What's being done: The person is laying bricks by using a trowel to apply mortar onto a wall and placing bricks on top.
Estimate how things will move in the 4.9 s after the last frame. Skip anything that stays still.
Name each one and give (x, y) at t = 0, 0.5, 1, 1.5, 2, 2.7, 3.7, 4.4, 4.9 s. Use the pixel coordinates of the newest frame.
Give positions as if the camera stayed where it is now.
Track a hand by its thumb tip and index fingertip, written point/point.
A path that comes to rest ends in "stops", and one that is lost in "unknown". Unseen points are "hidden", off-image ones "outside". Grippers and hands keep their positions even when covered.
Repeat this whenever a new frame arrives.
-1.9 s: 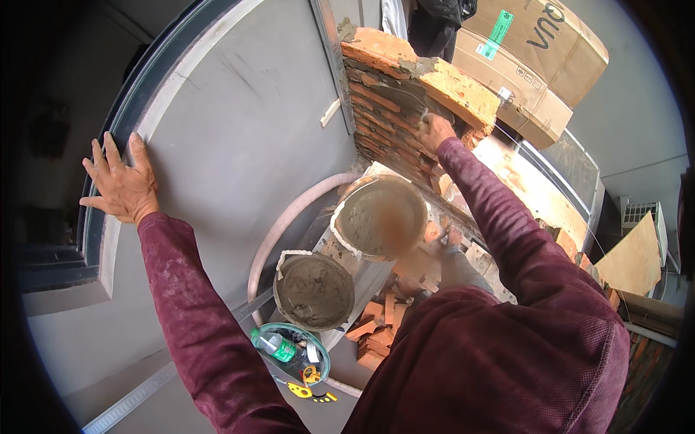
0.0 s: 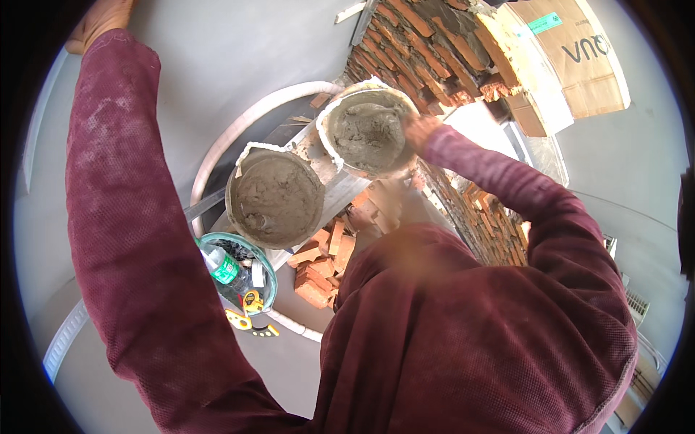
steel trowel with wooden handle: (382, 132) (375, 144) (382, 145) (572, 81) (535, 68) (507, 37) (525, 80) (531, 63) (488, 104)
right hand: (424, 146)/(419, 133) (401, 156)/(406, 158) (439, 170)/(435, 166) (597, 136)/(588, 124) (548, 103)/(540, 94) (516, 76)/(513, 66) (539, 89)/(534, 106) (546, 73)/(545, 87) (521, 128)/(516, 117)

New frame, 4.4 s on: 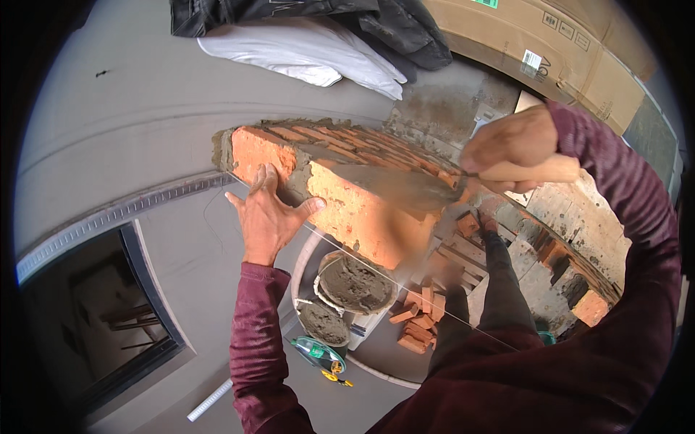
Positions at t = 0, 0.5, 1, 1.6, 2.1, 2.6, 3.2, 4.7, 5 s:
steel trowel with wooden handle: (418, 188) (348, 314) (365, 286) (355, 304) (371, 288) (443, 87) (339, 125) (422, 169) (390, 168)
left hand: (323, 203)/(274, 175) (266, 256)/(259, 223) (332, 382)/(324, 367) (320, 376)/(312, 362) (271, 259)/(219, 218) (315, 213)/(258, 162) (315, 214)/(256, 161) (312, 228)/(250, 173) (313, 220)/(254, 165)
right hand: (470, 169)/(485, 194) (394, 328)/(387, 316) (389, 290)/(388, 282) (384, 309)/(384, 305) (444, 352)/(445, 338) (470, 154)/(473, 150) (365, 125)/(365, 139) (456, 152)/(472, 176) (417, 159)/(429, 184)

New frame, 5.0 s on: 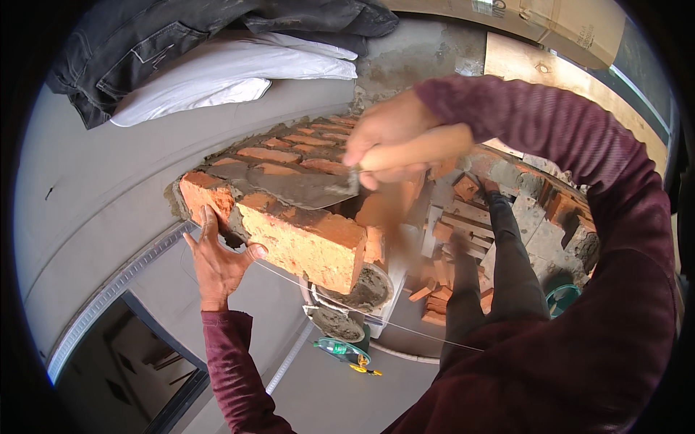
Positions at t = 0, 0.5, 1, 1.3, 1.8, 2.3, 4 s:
steel trowel with wooden handle: (320, 187) (316, 367) (371, 276) (380, 258) (364, 303) (307, 368) (320, 156)
left hand: (272, 252)/(208, 211) (207, 297)/(171, 269) (380, 365)/(371, 353) (411, 355)/(409, 342) (381, 359)/(374, 348) (247, 337)/(210, 314) (280, 250)/(208, 207)
right hand: (348, 166)/(374, 189) (394, 410)/(351, 401) (396, 277)/(397, 266) (408, 261)/(402, 258) (390, 308)/(393, 302) (403, 414)/(406, 393) (330, 137)/(349, 156)

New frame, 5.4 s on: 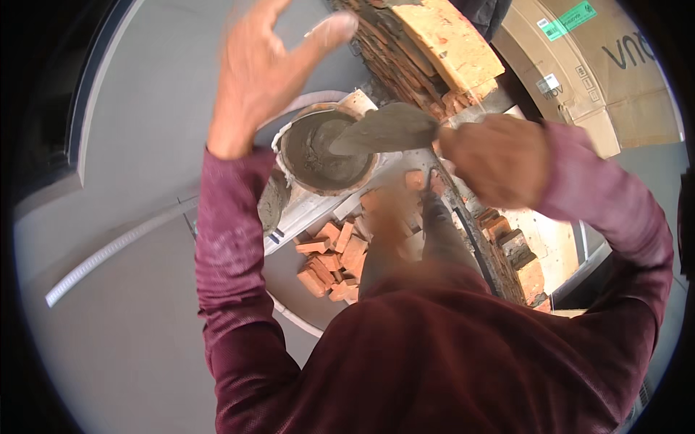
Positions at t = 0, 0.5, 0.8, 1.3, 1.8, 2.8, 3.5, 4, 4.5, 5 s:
steel trowel with wooden handle: (393, 129) (341, 170) (332, 179) (330, 167) (558, 69) (435, 45) (421, 51) (404, 31) (429, 40) (485, 62)
left hand: (352, 33)/outside (299, 203)/(318, 192) (287, 206)/(310, 193) (216, 181)/(213, 164) (407, 28)/outside (394, 44)/outside (404, 44)/outside stops
right hand: (460, 169)/(450, 152) (370, 182)/(371, 175) (363, 181)/(372, 182) (413, 209)/(411, 203) (576, 133)/(572, 130) (443, 62)/(436, 67) (436, 60)/(444, 78) (409, 34)/(414, 46) (436, 44)/(439, 61) (504, 70)/(506, 96)

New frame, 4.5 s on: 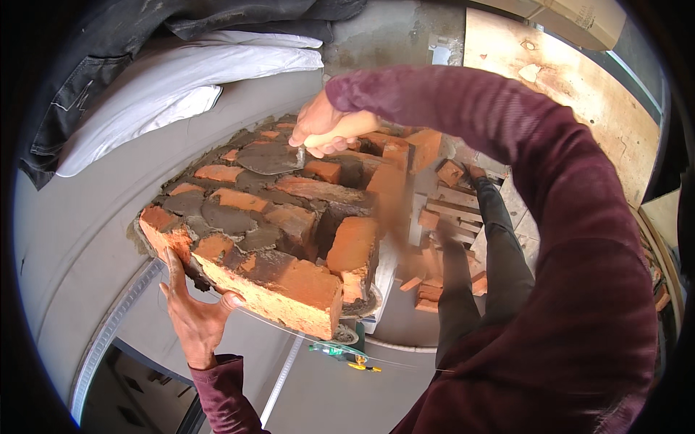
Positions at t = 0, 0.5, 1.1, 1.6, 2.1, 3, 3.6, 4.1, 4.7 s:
steel trowel with wooden handle: (279, 157) (316, 231) outside (339, 346) (441, 326) (548, 312) (532, 313) (514, 313) (541, 338)
mortar bucket with orange-stained rim and white handle: (364, 298) (364, 298) (364, 298) (364, 298) (364, 298) (330, 261) (455, 324) (516, 347) (553, 385)
left hand: (248, 301)/(168, 254) (251, 294)/(174, 253) (207, 340)/(151, 311) (382, 343)/(372, 327) (385, 306)/(390, 289) (335, 254)/(337, 249) (421, 314)/(417, 307) (470, 330)/(472, 325) (512, 364)/(516, 364)
right hand: (292, 147)/(318, 157) (352, 200)/(405, 210) outside (392, 358)/(393, 350) (465, 348)/(474, 334) (531, 333)/(533, 327) (514, 345)/(520, 335) (515, 334)/(516, 326) (546, 355)/(547, 346)

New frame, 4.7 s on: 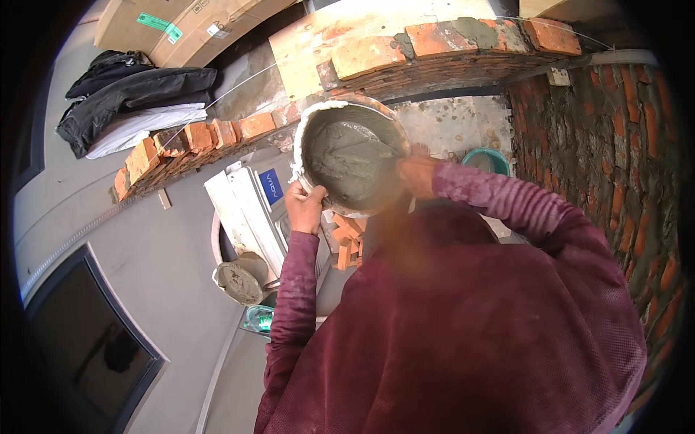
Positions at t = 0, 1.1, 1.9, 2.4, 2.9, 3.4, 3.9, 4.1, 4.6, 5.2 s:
steel trowel with wooden handle: (361, 158) (398, 167) (523, 36) (523, 78) (436, 122) (448, 124) (433, 176) (427, 177) (414, 166) (493, 35)
mortar bucket with orange-stained rim and white handle: (352, 155) (402, 137) (397, 160) (402, 148) (436, 127) (434, 147) (435, 150) (427, 150) (419, 138) (412, 144)
left hand: (321, 189)/(319, 184) (359, 182)/(356, 172) (368, 206)/(360, 199) (370, 198)/(362, 191) (394, 164)/(390, 161) (388, 178)/(384, 176) (391, 187)/(388, 185) (383, 190)/(381, 188) (381, 187)/(377, 181) (381, 192)/(375, 185)
right hand: (411, 183)/(408, 177) (451, 191)/(439, 185) (562, 73)/(560, 65) (530, 104)/(531, 109) (467, 129)/(465, 122) (491, 152)/(483, 140) (477, 201)/(479, 197) (461, 202)/(463, 201) (461, 200)/(458, 193) (530, 68)/(523, 57)

